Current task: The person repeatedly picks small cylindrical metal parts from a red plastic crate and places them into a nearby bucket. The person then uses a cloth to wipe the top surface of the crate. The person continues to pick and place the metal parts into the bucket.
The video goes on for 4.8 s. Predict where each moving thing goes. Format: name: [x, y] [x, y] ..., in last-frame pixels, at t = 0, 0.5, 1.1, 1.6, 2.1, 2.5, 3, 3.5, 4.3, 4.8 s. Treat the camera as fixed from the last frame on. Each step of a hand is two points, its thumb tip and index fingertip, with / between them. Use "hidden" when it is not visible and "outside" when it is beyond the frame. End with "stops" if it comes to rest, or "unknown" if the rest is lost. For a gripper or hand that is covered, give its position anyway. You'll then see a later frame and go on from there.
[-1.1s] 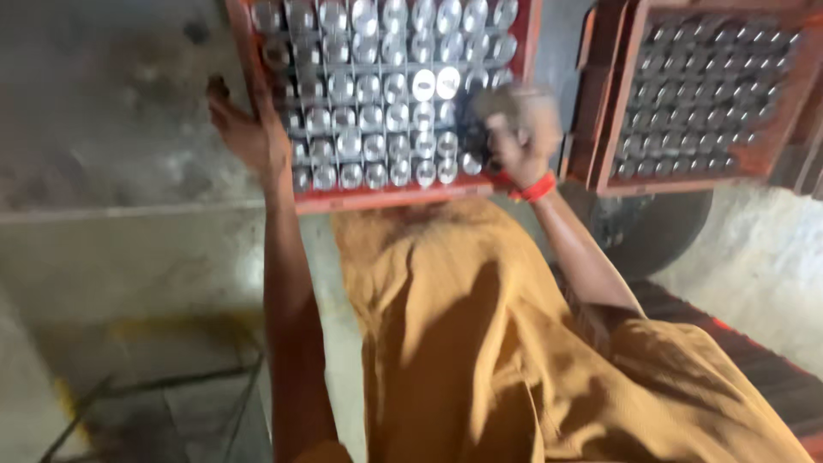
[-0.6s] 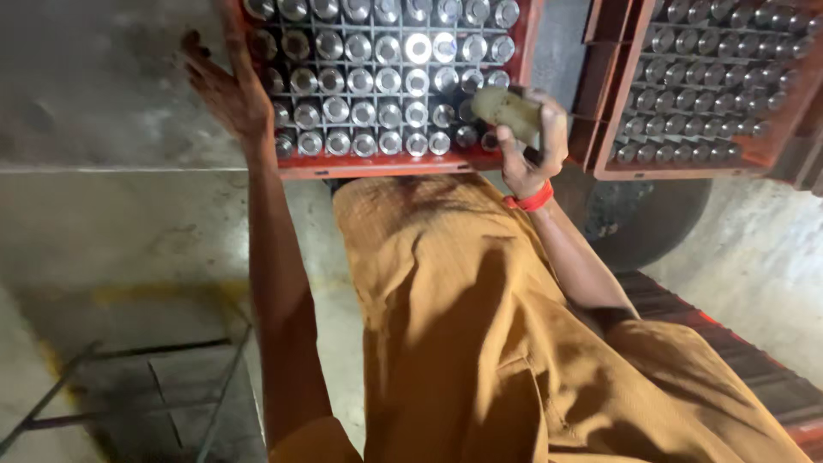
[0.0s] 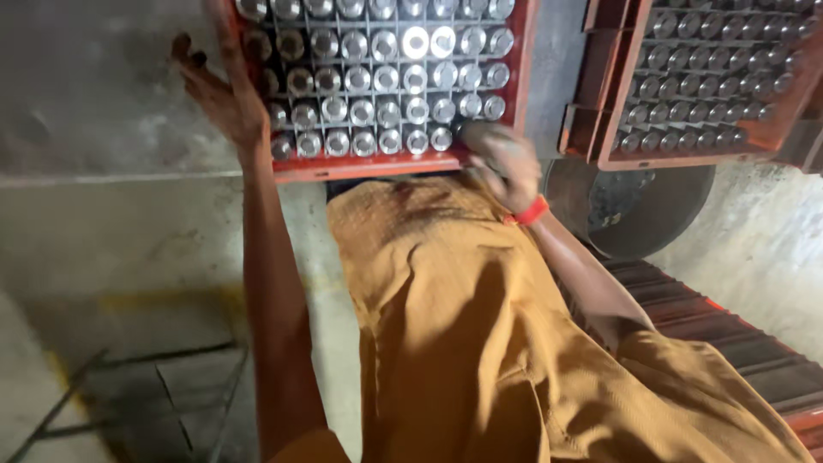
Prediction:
small olive-yellow plastic bottle: [489, 141] [439, 112] [405, 142] [415, 79] [429, 37] [439, 32] outside outside outside outside
left hand: [227, 41]/[175, 26] [237, 58]/[179, 47] [265, 62]/[206, 48] [264, 55]/[202, 43] [263, 57]/[205, 45] [264, 56]/[204, 45] [261, 52]/[199, 45] [259, 52]/[199, 44] [269, 49]/[204, 39] [269, 48]/[207, 37]
right hand: [475, 155]/[493, 138] [430, 132]/[443, 112] [410, 158]/[410, 142] [405, 94]/[410, 72] [417, 59]/[430, 27] [431, 36]/outside outside outside outside [367, 1]/outside

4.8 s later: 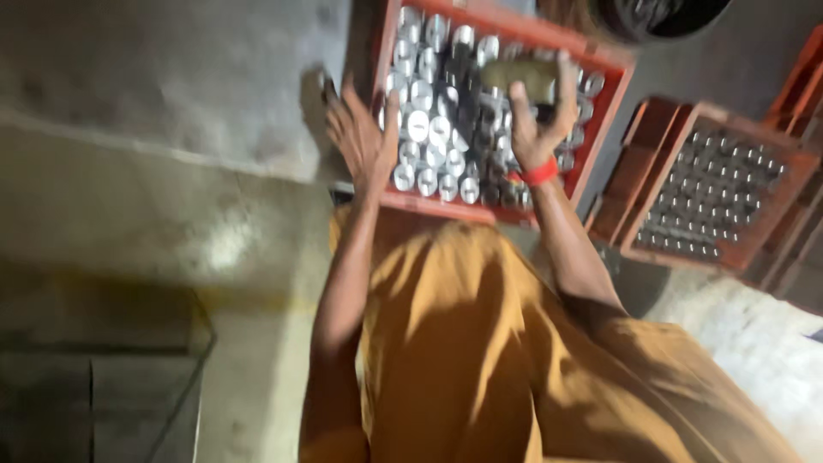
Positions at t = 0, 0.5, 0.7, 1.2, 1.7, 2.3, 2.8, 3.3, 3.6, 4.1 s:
small olive-yellow plastic bottle: [521, 80] [504, 113] [457, 131] [459, 160] [471, 186] [437, 186] [458, 150] [430, 166] [449, 142] [426, 115]
left hand: [394, 96]/[345, 73] [392, 95]/[345, 73] [390, 97]/[344, 75] [394, 98]/[350, 77] [396, 96]/[352, 76] [345, 138]/[324, 120] [360, 138]/[335, 123] [360, 137]/[342, 122] stops
right hand: [495, 87]/[520, 57] [489, 125]/[514, 98] [467, 141]/[483, 115] [459, 168]/[467, 147] [456, 196]/[462, 177] [440, 204]/[447, 192] [438, 162]/[453, 146] [426, 178]/[439, 163] [444, 158]/[464, 136] [432, 137]/[442, 110]

